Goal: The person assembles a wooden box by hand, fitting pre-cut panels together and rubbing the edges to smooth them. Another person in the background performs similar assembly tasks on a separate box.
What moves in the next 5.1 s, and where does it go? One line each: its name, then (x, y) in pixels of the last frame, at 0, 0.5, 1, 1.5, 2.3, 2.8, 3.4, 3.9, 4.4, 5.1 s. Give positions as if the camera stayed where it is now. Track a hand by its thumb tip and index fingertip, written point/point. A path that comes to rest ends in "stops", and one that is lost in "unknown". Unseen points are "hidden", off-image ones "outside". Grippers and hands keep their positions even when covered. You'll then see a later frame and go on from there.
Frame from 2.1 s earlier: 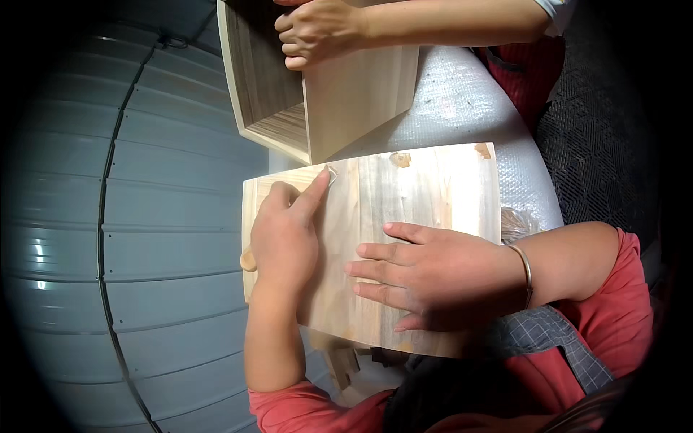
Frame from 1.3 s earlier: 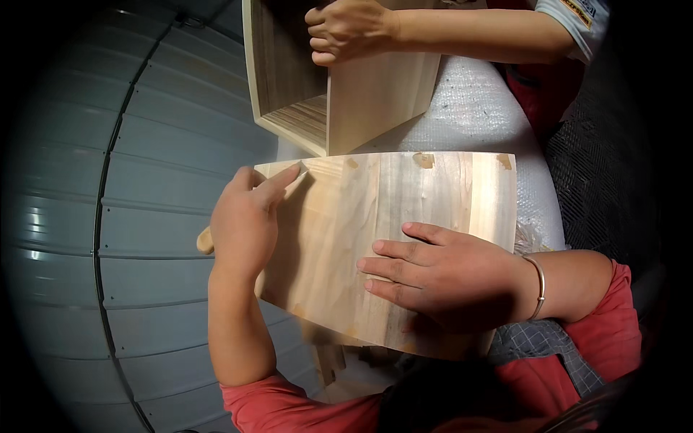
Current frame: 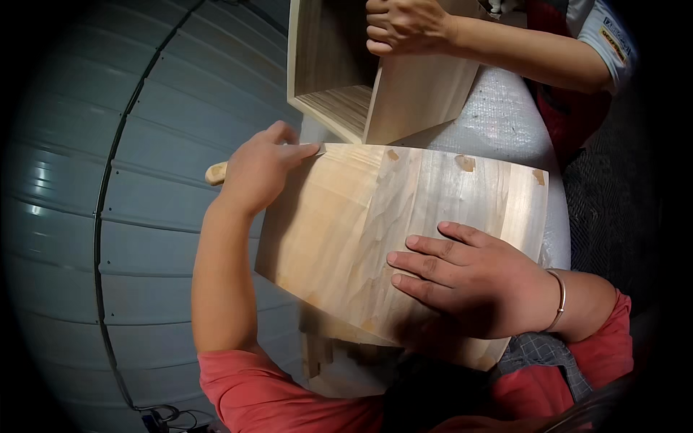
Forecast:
open-ended light wooden box: (401, 249) (399, 247) (401, 247) (401, 248) (399, 250) (457, 275) (409, 264) (424, 331) (433, 342) (465, 367)
wooden-handled putty knife: (263, 162) (250, 176) (243, 173) (257, 191) (241, 194) (262, 207) (271, 231) (258, 300) (334, 369) (434, 406)
left hand: (294, 157)/(310, 151) (275, 164)/(290, 155) (271, 160)/(285, 147) (276, 173)/(287, 160) (259, 174)/(269, 157) (261, 194)/(259, 174) (270, 230)/(264, 210) (256, 299)/(241, 283) (336, 362)/(320, 347) (430, 403)/(432, 388)
right hand: (451, 311)/(408, 275) (447, 311)/(405, 279) (443, 309)/(408, 279) (437, 314)/(406, 283) (438, 317)/(407, 279) (493, 299)/(498, 288) (484, 262)/(464, 248) (457, 319)/(456, 295) (453, 354)/(447, 321) (474, 399)/(468, 371)

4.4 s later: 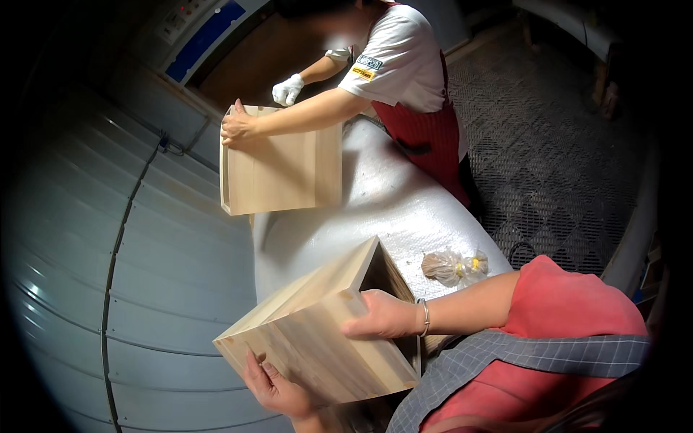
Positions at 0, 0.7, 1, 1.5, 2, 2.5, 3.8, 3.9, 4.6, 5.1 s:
open-ended light wooden box: (327, 330) (341, 327) (341, 330) (336, 329) (333, 329) (335, 328) (322, 356) (324, 359) (329, 358) (331, 353)
wooden-handled putty knife: (263, 371) (327, 366) (349, 353) (334, 382) (337, 352) (334, 372) (264, 401) (249, 401) (231, 383) (248, 377)
left hand: (263, 366)/(246, 349) (325, 365)/(308, 342) (348, 357)/(335, 327) (341, 360)/(311, 336) (337, 337)/(339, 310) (346, 351)/(341, 320) (264, 388)/(248, 369) (248, 388)/(236, 372) (229, 373)/(221, 359) (246, 375)/(229, 353)
right hand: (340, 330)/(340, 317) (363, 352)/(359, 338) (365, 356)/(364, 341) (360, 351)/(354, 336) (364, 348)/(358, 336) (364, 351)/(356, 341) (380, 348)/(365, 320) (389, 347)/(374, 315) (403, 340)/(393, 301) (408, 336)/(397, 299)

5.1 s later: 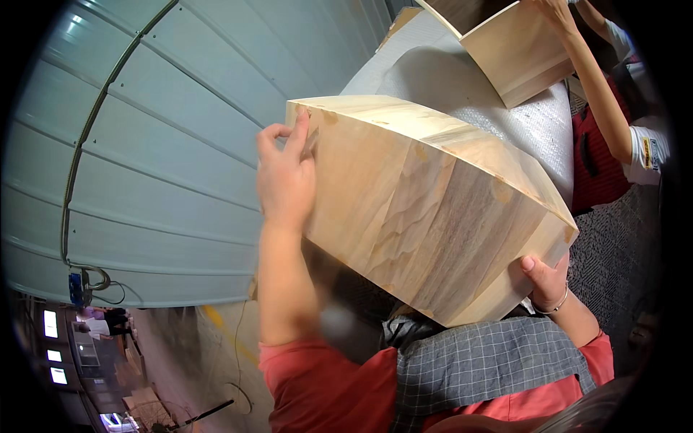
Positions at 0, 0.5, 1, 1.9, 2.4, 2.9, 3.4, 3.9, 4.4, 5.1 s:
wooden-handled putty knife: (303, 157) (294, 192) (286, 193) (278, 152) (275, 163) (277, 153) (279, 148) (282, 149) (270, 157) (292, 113)
left hand: (301, 153)/(306, 114) (302, 185)/(304, 145) (297, 173)/(277, 147) (295, 135)/(294, 113) (292, 149)/(296, 130) (292, 136)/(294, 114) (293, 136)/(298, 112) (299, 135)/(301, 112) (288, 142)/(294, 120) (299, 108)/(316, 110)

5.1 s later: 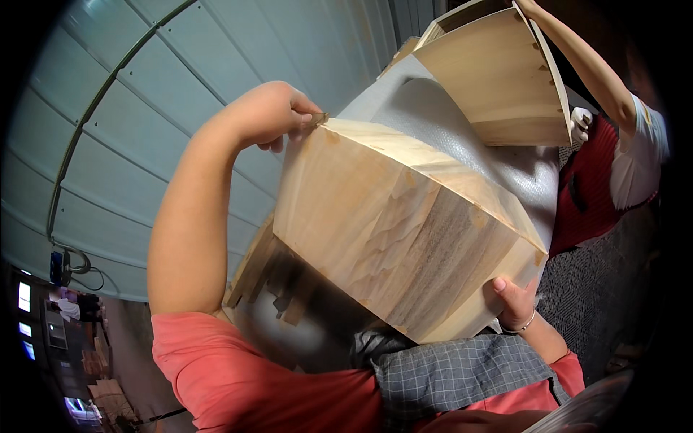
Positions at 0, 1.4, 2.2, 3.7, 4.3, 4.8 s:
open-ended light wooden box: (406, 225) (406, 222) (430, 230) (423, 200) (420, 204) (448, 192)
wooden-handled putty knife: (298, 122) (261, 188) (285, 278) hidden (324, 300) (265, 322)
left hand: (305, 118)/(319, 124) (287, 170)/(300, 153) (291, 250)/(273, 229) (378, 306)/(385, 282) (324, 289)/(316, 263) (251, 310)/(230, 285)
right hand: (494, 283)/(499, 242) (496, 278)/(498, 240) (486, 216)/(445, 204) (476, 180)/(464, 177) (436, 206)/(435, 194) (421, 264)/(421, 234)

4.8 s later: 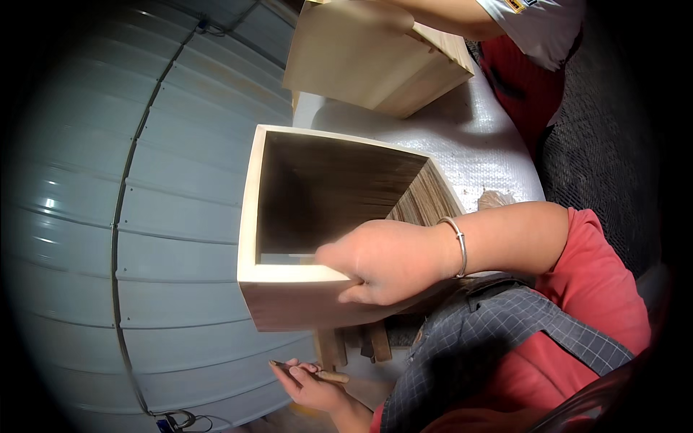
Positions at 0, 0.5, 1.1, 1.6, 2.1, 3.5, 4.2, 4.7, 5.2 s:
open-ended light wooden box: (341, 227) (350, 257) (366, 236) (335, 230) (358, 209) (378, 206) (399, 186) (386, 188) (363, 193)
wooden-handled putty knife: (309, 371) (326, 370) (327, 355) (232, 326) (439, 266) (438, 320) hidden hidden hidden
left hand: (292, 368)/(272, 359) (296, 376)/(302, 368) (286, 350)/(296, 341) (237, 292)/(231, 270) (418, 258)/(429, 208) (436, 286)/(444, 255) (422, 276)/(424, 252) (417, 272)/(420, 245) (404, 277)/(407, 250)
right hand: (348, 297)/(338, 274) (382, 313)/(375, 299) (408, 275)/(410, 242) (447, 226)/(445, 210) (456, 256)/(458, 258) (510, 204)/(501, 180) (503, 235)/(485, 211) (402, 146)/(401, 138) (347, 124)/(347, 121)

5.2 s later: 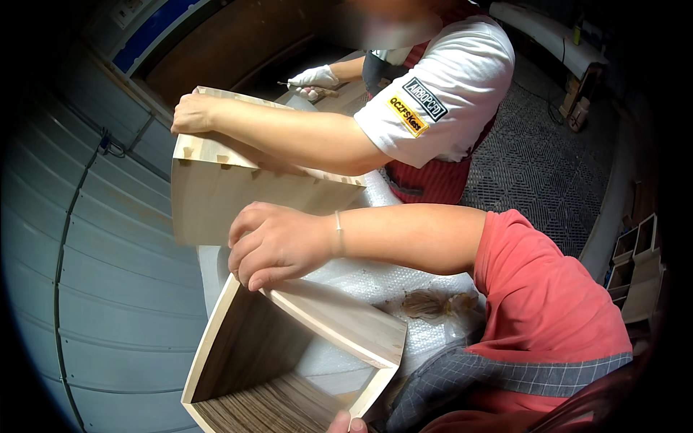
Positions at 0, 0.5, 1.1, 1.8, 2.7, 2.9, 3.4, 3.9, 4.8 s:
open-ended light wooden box: (292, 357) (311, 378) (297, 427) outside outside outside (310, 414) (302, 421) outside
wooden-handled putty knife: hidden hidden outside outside (487, 356) (502, 325) (435, 353) (463, 330) hidden
plastic bag of brown putty with yellow ties: (444, 305) (444, 305) (444, 305) (444, 305) (444, 305) (444, 305) (435, 332) (467, 343) (531, 397)
left hand: (363, 409)/(356, 393) (373, 424)/(367, 409) outside outside outside outside outside outside outside
right hand: (253, 292)/(252, 281) (285, 315)/(284, 302) (411, 400)/(412, 366) outside (478, 384)/(476, 366) (498, 348)/(504, 334) (457, 345)/(455, 330) (476, 344)/(474, 333) (527, 405)/(530, 391)

